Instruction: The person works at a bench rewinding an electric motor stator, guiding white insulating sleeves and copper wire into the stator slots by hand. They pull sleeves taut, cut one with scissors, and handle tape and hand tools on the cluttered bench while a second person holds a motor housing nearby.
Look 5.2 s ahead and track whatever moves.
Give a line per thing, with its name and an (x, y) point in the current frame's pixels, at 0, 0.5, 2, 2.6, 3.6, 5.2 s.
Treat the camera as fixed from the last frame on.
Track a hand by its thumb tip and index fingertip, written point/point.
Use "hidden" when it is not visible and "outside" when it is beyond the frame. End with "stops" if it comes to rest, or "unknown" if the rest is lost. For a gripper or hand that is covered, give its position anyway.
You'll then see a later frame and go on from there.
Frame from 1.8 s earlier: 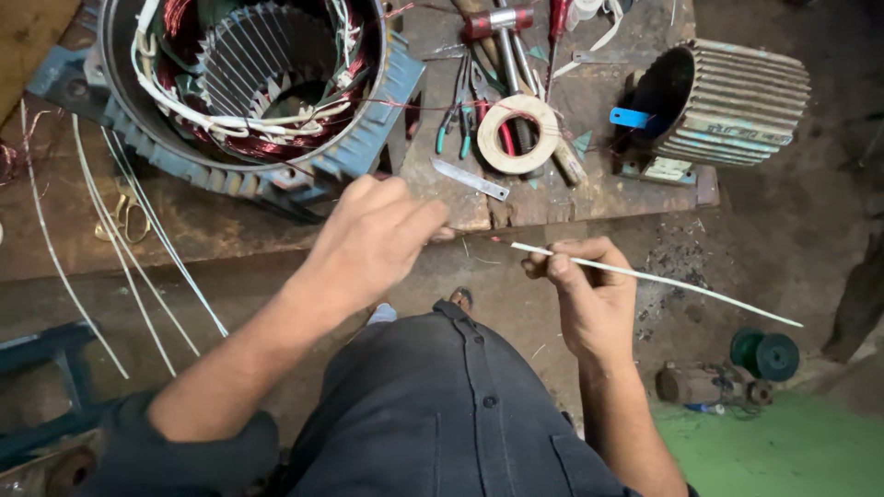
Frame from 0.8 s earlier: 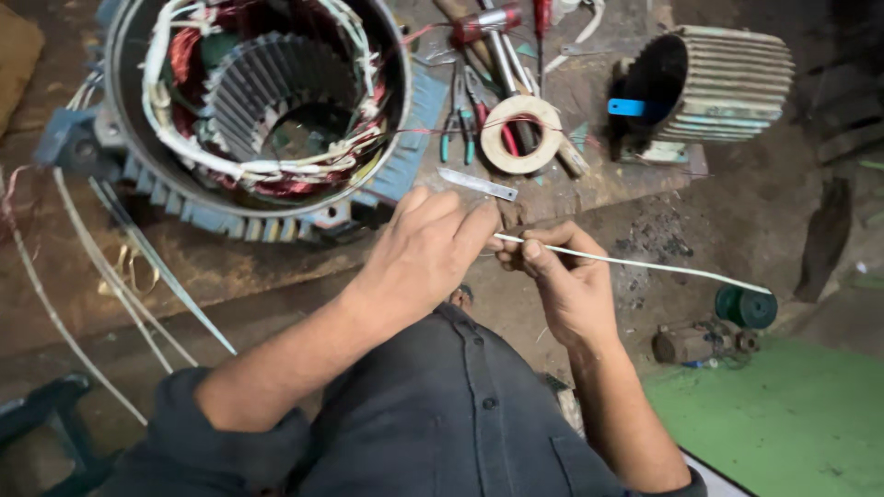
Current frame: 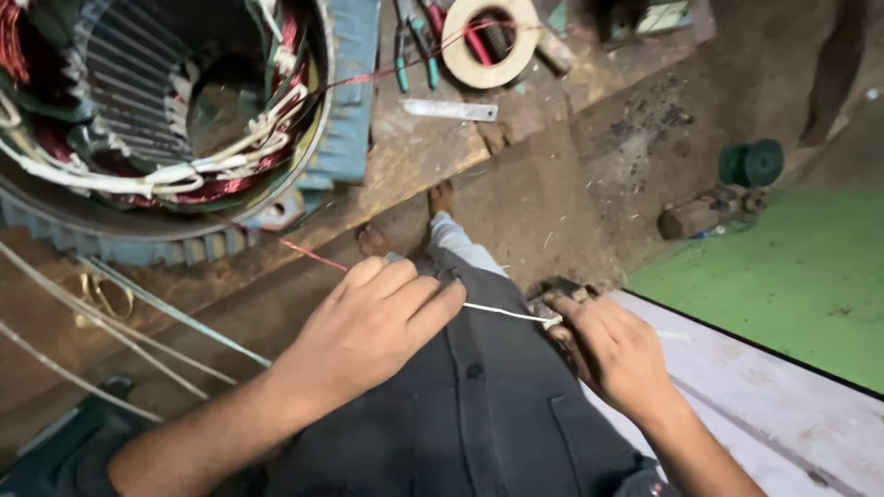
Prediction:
thin white insulating sleeve: (550, 322) (531, 311) (465, 273) (573, 203) (518, 177) (452, 209)
copper lead wire: (315, 257) (310, 244) (270, 232) (384, 206) hidden hidden
left hand: (431, 321)/(455, 292) (430, 309)/(443, 288) (404, 286)/(396, 272) (340, 226)/(360, 195) (354, 213)/(348, 197) (653, 290)/(663, 277)
right hand: (550, 329)/(549, 295) (548, 331)/(535, 300) (484, 294)/(464, 259) (438, 210)/(424, 181) (401, 223)/(387, 194) unknown

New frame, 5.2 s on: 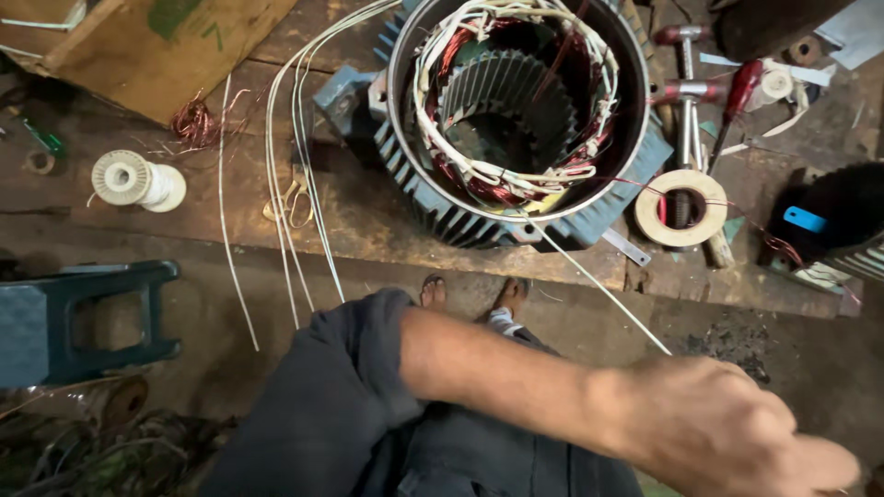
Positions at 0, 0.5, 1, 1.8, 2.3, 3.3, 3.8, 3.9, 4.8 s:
thin white insulating sleeve: (622, 306) (556, 270) (642, 249) (564, 242) stops
thick white insulating sleeve: (274, 179) (274, 179) (274, 179) (274, 179) (284, 220) (548, 382) (602, 442) (714, 426) (673, 305)
left hand: (806, 464)/(815, 461) (673, 352)/(735, 381) (545, 210)/(549, 191) (444, 256)/(437, 252) (305, 266)/(284, 268) (362, 257)/(361, 247) (438, 192)/(448, 172) (449, 189)/(465, 168) (475, 191)/(490, 182)

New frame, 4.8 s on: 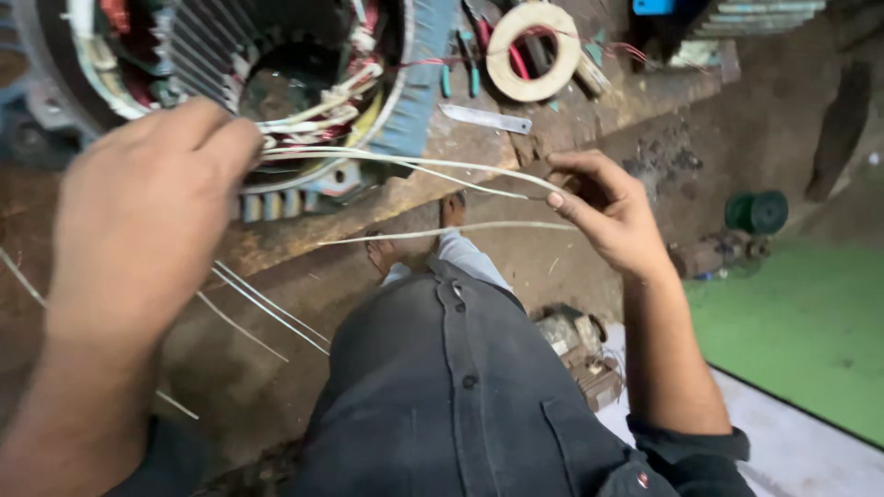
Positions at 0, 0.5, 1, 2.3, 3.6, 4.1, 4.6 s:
thick white insulating sleeve: (532, 179) (520, 165) (484, 173) (469, 69) (445, 61) (502, 217) (618, 192)
flat steel knife blade: (486, 119) (486, 119) (486, 119) (478, 113) (440, 122) (479, 117) (479, 117)
left hand: (228, 175)/(239, 154) (253, 174)/(257, 154) (585, 221)/(588, 197) (449, 122)/(441, 124) (449, 124)/(443, 120) (637, 166)/(639, 158) (605, 229)/(613, 186)
right hand: (555, 198)/(555, 172) (540, 186)/(545, 167) (589, 229)/(606, 204) (523, 136)/(508, 107) (482, 146)/(453, 108) (587, 158)/(558, 142) (681, 207)/(655, 179)

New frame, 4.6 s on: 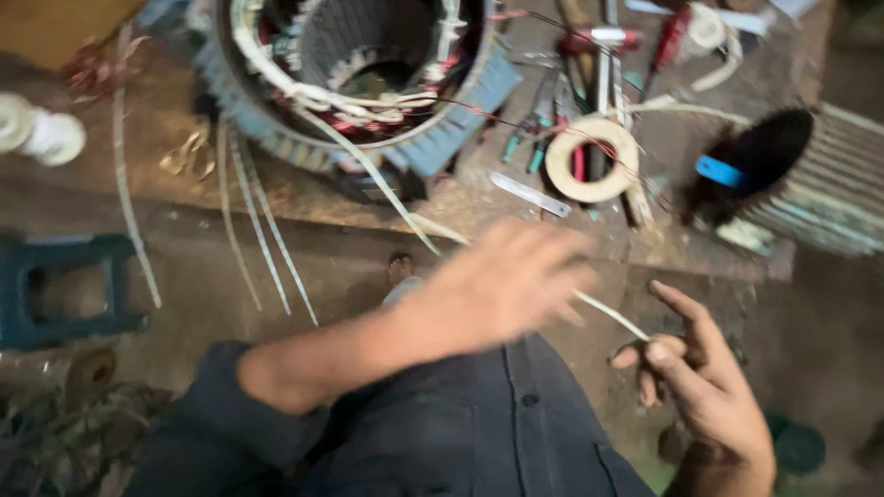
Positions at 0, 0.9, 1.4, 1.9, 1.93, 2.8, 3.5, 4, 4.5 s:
thin white insulating sleeve: (373, 173) (373, 173) (373, 173) (373, 173) (373, 173) (373, 173) (407, 192) (400, 189) (392, 176)
thick white insulating sleeve: (601, 306) outside outside outside outside outside (741, 353) (704, 317) (722, 328)
copper lead wire: hidden (771, 458) (817, 493) (632, 342) (630, 342) (662, 361) (576, 276) hidden hidden
left hand: (555, 318)/(576, 281) (738, 442)/(744, 435) (790, 483)/(806, 475) (798, 474)/(765, 455) (803, 474)/(764, 452) (609, 346)/(593, 327) (533, 274)/(544, 260) (513, 267)/(535, 250) (517, 260)/(528, 237)
right hand: (654, 352)/(644, 315) outside outside outside outside (728, 417)/(740, 414) (601, 302)/(601, 291) (588, 284)/(581, 280) (623, 303)/(622, 287)

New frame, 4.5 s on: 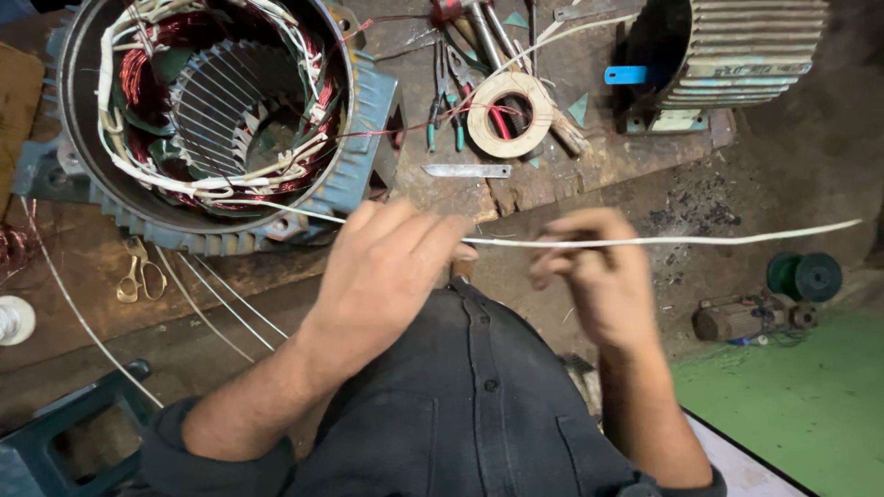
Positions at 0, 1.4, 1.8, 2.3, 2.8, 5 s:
thin white insulating sleeve: (329, 218) (307, 213) (280, 205) (273, 203) hidden hidden
thick white insulating sleeve: (663, 240) (674, 205) (672, 215) (675, 187) (593, 205) hidden
left hand: (461, 260)/(461, 235) (439, 244)/(444, 231) (402, 241)/(417, 211) (402, 229)/(412, 205) (363, 217)/(373, 181) unknown
right hand: (575, 251)/(571, 233) (696, 214)/(709, 200) (706, 227)/(726, 184) (710, 187)/(719, 164) (719, 197)/(722, 165) unknown

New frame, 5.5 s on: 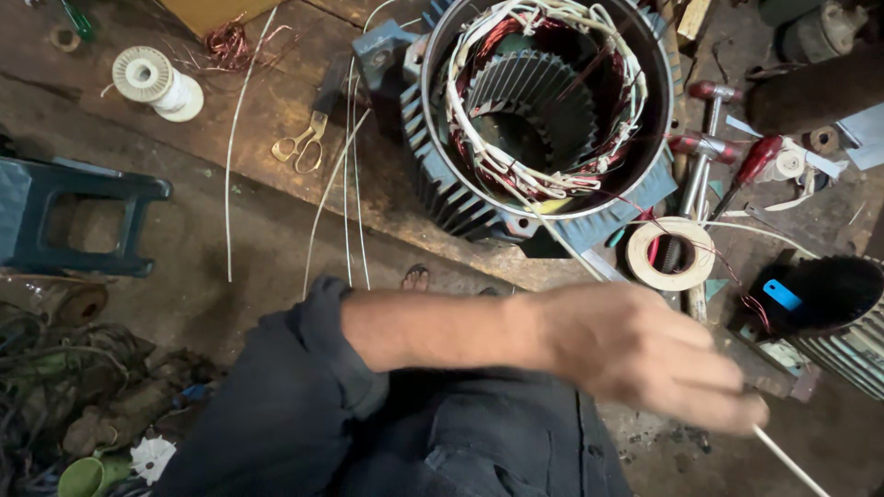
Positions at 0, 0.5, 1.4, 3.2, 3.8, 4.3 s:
thick white insulating sleeve: (760, 433) (673, 320) (586, 276) (600, 260) stops
spool of white thread: (157, 83) (157, 83) (157, 83) (149, 79) (351, 191) (299, 179)
left hand: (706, 383)/(757, 408) (573, 249)/(609, 241) (533, 218)/(540, 200) (191, 82)/(119, 60) (343, 232)/(357, 174) (260, 151)/(342, 162)

